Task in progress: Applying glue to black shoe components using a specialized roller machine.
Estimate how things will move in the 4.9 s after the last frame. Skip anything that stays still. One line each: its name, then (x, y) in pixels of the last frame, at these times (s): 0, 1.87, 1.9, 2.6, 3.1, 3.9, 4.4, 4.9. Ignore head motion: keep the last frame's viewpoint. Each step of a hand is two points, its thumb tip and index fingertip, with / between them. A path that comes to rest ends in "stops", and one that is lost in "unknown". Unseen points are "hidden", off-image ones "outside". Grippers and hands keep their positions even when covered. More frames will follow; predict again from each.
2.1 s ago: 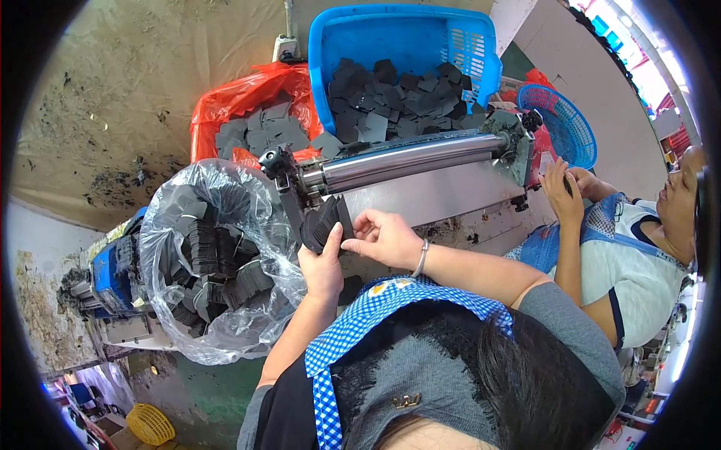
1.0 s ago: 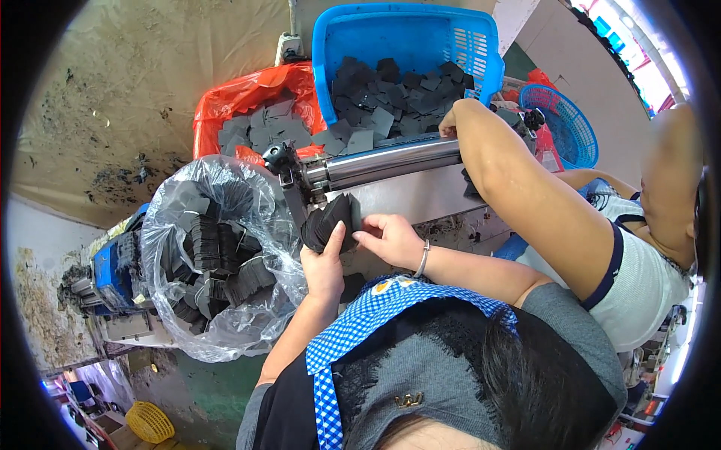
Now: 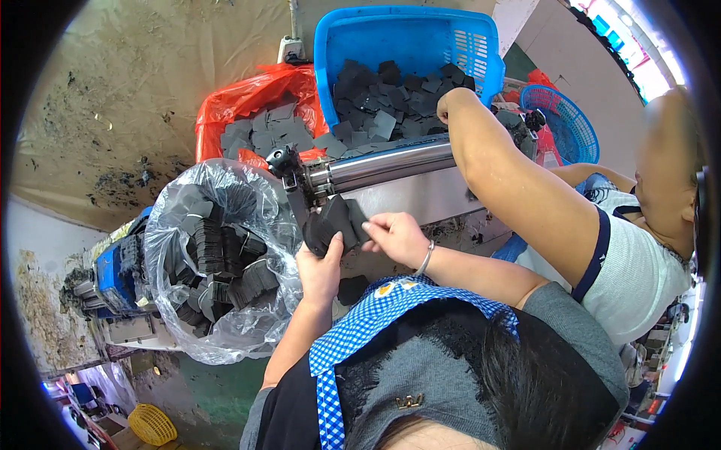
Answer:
right hand: (368, 222)/(366, 229) (358, 236)/(360, 231) (358, 238)/(360, 232) (376, 201)/(375, 205) (372, 210)/(370, 214) (361, 233)/(361, 236) (369, 215)/(367, 225) (378, 211)/(375, 217)

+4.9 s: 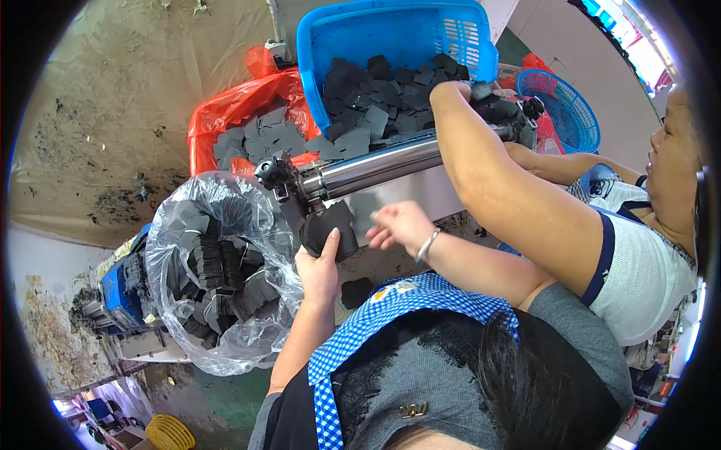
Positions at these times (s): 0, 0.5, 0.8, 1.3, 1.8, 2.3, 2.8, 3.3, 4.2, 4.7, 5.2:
stack of black shoe pieces: (327, 231) (338, 229) (337, 229) (328, 225) (323, 229) (336, 233) (344, 230) (340, 228) (325, 218) (321, 224) (333, 226)
left hand: (336, 232)/(332, 223) (350, 231)/(348, 228) (349, 230)/(347, 228) (339, 227)/(336, 224) (336, 225)/(333, 226) (342, 232)/(339, 229) (351, 235)/(347, 230) (338, 232)/(338, 226) (321, 219)/(320, 218) (321, 219)/(316, 218) (335, 225)/(337, 225)
right hand: (375, 213)/(373, 219) (370, 223)/(369, 228) (362, 229)/(364, 235) (373, 215)/(368, 225) (384, 199)/(381, 206) (380, 190)/(381, 197) (362, 249)/(359, 223) (364, 231)/(360, 230) (373, 187)/(367, 197) (367, 194)/(360, 205) (350, 225)/(351, 229)

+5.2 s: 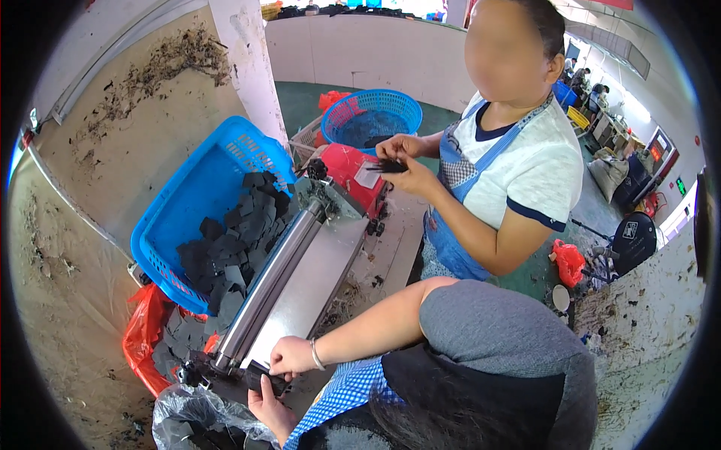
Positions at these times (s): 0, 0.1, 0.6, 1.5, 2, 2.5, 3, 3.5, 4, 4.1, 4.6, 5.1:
flat black shoe piece: hidden hidden hidden hidden hidden hidden hidden (288, 354) (273, 335) (269, 336) (272, 352) hidden
left hand: (263, 377)/(266, 376) (252, 384)/(249, 382) (263, 379)/(265, 378) (260, 386)/(265, 388) (265, 379)/(275, 392) (265, 379)/(275, 394) (261, 382)/(271, 392) (286, 372)/(279, 367) (267, 381)/(259, 376) (265, 393)/(256, 389) (219, 310)/(204, 316) (250, 299)/(230, 307)
right hand: (273, 370)/(277, 372) (272, 353)/(277, 363) (278, 357)/(284, 363) (274, 334)/(278, 340) (279, 338)/(281, 343) (274, 336)/(281, 340) (279, 355)/(287, 356) (290, 344)/(299, 349) (273, 333)/(280, 338) (271, 337)/(277, 338) (277, 352)/(281, 355) (316, 314)/(304, 305)

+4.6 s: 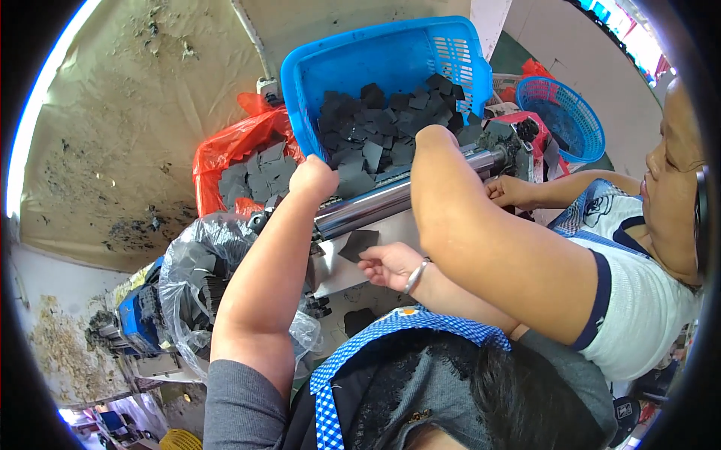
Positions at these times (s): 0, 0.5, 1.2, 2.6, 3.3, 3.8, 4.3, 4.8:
stack of black shoe pieces: hidden hidden (358, 100) (363, 263) (340, 258) (319, 266) (325, 256) (321, 259)
left hand: (335, 173)/(313, 168) (367, 183)/(339, 176) (367, 119)/(342, 103) (371, 261)/(378, 247) (355, 264)/(353, 249) (331, 273)/(325, 261) (337, 261)/(330, 248) (334, 264)/(324, 249)
right hand: (363, 250)/(364, 254) (439, 247)/(432, 230) (404, 259)/(403, 256) (378, 287)/(377, 256) (373, 268)/(371, 252) (377, 227)/(377, 236) (384, 221)/(382, 230) (376, 243)/(377, 253)

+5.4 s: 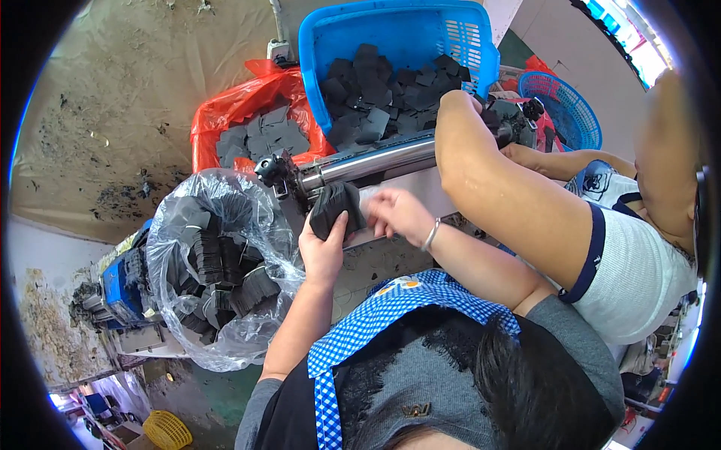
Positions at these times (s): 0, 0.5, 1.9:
right hand: (366, 204)/(369, 213) (360, 221)/(363, 223) (355, 212)/(361, 221)

